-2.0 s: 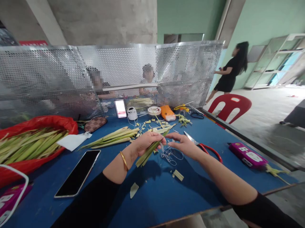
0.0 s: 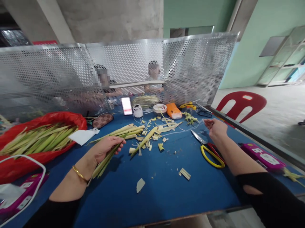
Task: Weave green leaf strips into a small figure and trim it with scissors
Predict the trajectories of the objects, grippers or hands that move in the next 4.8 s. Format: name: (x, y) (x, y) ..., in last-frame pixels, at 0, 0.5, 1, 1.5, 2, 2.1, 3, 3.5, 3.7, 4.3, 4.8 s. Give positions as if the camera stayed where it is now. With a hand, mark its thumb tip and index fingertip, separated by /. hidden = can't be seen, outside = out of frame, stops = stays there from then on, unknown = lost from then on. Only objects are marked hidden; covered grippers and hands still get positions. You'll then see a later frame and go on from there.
scissors with red and yellow handles: (207, 149) (207, 149) (207, 149) (209, 148) (184, 176) (179, 171) (170, 153) (189, 146) (194, 151) stops
bunch of green leaf strips: (107, 158) (120, 156) (133, 154) (128, 163) (127, 166) (127, 166) (125, 165) (138, 163) (142, 162) (146, 164) (141, 163)
thin white string: (173, 133) (174, 136) (170, 138) (169, 139) (167, 138) (167, 137) (155, 143) (154, 144) (150, 142) (155, 141) (161, 139)
right hand: (211, 115)/(209, 115) (195, 118)/(196, 121) (196, 130)/(200, 127) (212, 153)/(209, 141) (182, 162)/(173, 173) (178, 155)/(169, 170) (164, 146)/(164, 150) (184, 150)/(183, 147) (154, 148)/(154, 147) (161, 135)/(162, 140) (166, 131)/(169, 135)

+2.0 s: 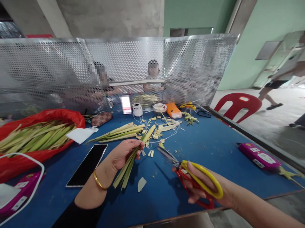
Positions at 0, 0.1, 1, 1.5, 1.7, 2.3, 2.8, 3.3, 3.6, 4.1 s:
scissors with red and yellow handles: (190, 174) (185, 169) (174, 151) (190, 145) (196, 150) stops
bunch of green leaf strips: (129, 165) (129, 165) (126, 163) (140, 161) (144, 161) (147, 162) (142, 162) (153, 166) (149, 166) (122, 149)
thin white string: (168, 137) (168, 136) (157, 142) (156, 143) (152, 141) (157, 139) (162, 138) (160, 141) (159, 143) hidden
left hand: (143, 142)/(143, 147) (143, 142)/(144, 147) (138, 140)/(139, 143) (147, 135)/(147, 137) (147, 133)/(149, 135) (151, 139)/(152, 140) (153, 139)/(155, 143) (159, 142)/(161, 147) (156, 141)/(157, 146) (122, 127)/(122, 126)
right hand: (184, 160)/(175, 172) (181, 154)/(171, 169) (166, 145)/(165, 149) (185, 149)/(184, 147) (155, 147)/(156, 145) (163, 134)/(164, 139) (168, 130)/(170, 134) (161, 140)/(163, 143) (161, 139)/(161, 142) (142, 179)/(131, 164)

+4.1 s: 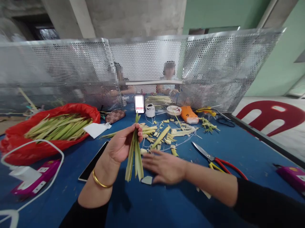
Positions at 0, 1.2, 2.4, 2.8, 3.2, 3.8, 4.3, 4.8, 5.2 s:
bunch of green leaf strips: (135, 150) (135, 152) (158, 175) (161, 171) (163, 148) (174, 163) (168, 149) (159, 156) (162, 164)
thin white string: hidden hidden (175, 160) (177, 150) (176, 146) (180, 160) (174, 158) (169, 156) (179, 161)
left hand: (136, 127)/(137, 126) (138, 128)/(139, 128) (171, 150)/(172, 156) (174, 149)/(175, 155) (170, 147)/(171, 154) (178, 164)/(181, 171) (168, 150)/(171, 152) (167, 151)/(169, 155) (174, 165)/(177, 169)
right hand: (152, 186)/(141, 167) outside/(139, 190) (173, 153)/(176, 156) (179, 147)/(181, 151) (182, 147)/(181, 151) (177, 154)/(181, 160) (177, 163)/(175, 169) (176, 170)/(176, 180) (181, 150)/(182, 158)

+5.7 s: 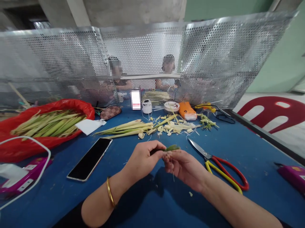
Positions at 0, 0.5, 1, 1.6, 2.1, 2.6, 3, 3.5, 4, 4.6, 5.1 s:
bunch of green leaf strips: (164, 150) (155, 144) (160, 157) (159, 149) (155, 153) (151, 156) (163, 162) (160, 149) (151, 158) (160, 162) (157, 144)
thin white string: (172, 168) (161, 152) (171, 155) (168, 154) (165, 153) (164, 156) (173, 161) (169, 158) (166, 155) (173, 157) (163, 151)
left hand: (165, 153)/(168, 153) (159, 146)/(161, 147) (168, 161)/(170, 163) (164, 149)/(166, 151) (163, 149)/(166, 150) (163, 150)/(163, 154) (169, 164)/(170, 169) (163, 149)/(165, 150) (164, 151)/(166, 155) (167, 163)/(170, 169) (161, 145)/(163, 144)
right hand: (167, 154)/(168, 156) (166, 161)/(165, 169) (169, 149)/(173, 156) (170, 160)/(169, 167) (170, 169)/(169, 179) (169, 171)/(169, 181) (175, 144)/(179, 153) (171, 149)/(171, 153) (169, 170)/(167, 180) (173, 149)/(175, 158) (167, 160)/(167, 167)

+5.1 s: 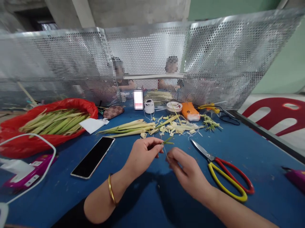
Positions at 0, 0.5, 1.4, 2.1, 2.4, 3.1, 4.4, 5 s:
bunch of green leaf strips: (159, 144) (162, 150) (166, 154) (165, 151) (152, 165) (151, 174) (154, 173) (157, 174)
left hand: (163, 146)/(165, 144) (166, 151)/(167, 150) (169, 155)/(169, 156) (169, 152)/(168, 154) (168, 152)/(166, 152) (167, 149)/(166, 150) (166, 156)/(168, 148) (168, 158)/(169, 148)
right hand: (169, 160)/(170, 168) (170, 169)/(167, 178) (175, 146)/(174, 151) (169, 150)/(174, 157) (170, 152)/(173, 159) (163, 158)/(164, 157) (167, 152)/(170, 158) (166, 151)/(169, 159)

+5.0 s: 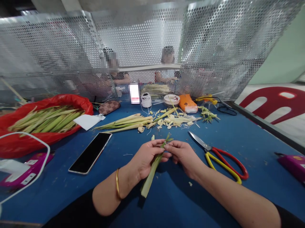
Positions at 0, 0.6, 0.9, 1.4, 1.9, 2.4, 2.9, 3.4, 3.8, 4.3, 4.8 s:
bunch of green leaf strips: (154, 166) (166, 182) (168, 183) (168, 182) (171, 185) (170, 187) (170, 189) (170, 189) (168, 185) (167, 183) (167, 181)
left hand: (165, 150)/(166, 141) (165, 151)/(165, 149) (163, 152)/(166, 152) (164, 150)/(165, 152) (166, 147)/(165, 150) (165, 153)/(167, 152) (169, 153)/(168, 154) (169, 153)/(166, 152) (169, 152)/(165, 150) (163, 152)/(166, 152) (163, 149)/(166, 148)
right hand: (163, 144)/(166, 151) (167, 147)/(171, 155) (167, 150)/(169, 155) (167, 142)/(169, 149) (170, 149)/(164, 154) (167, 146)/(161, 144) (170, 140)/(166, 134) (170, 152)/(167, 154) (171, 152)/(170, 154) (171, 149)/(166, 149) (169, 150)/(164, 150)

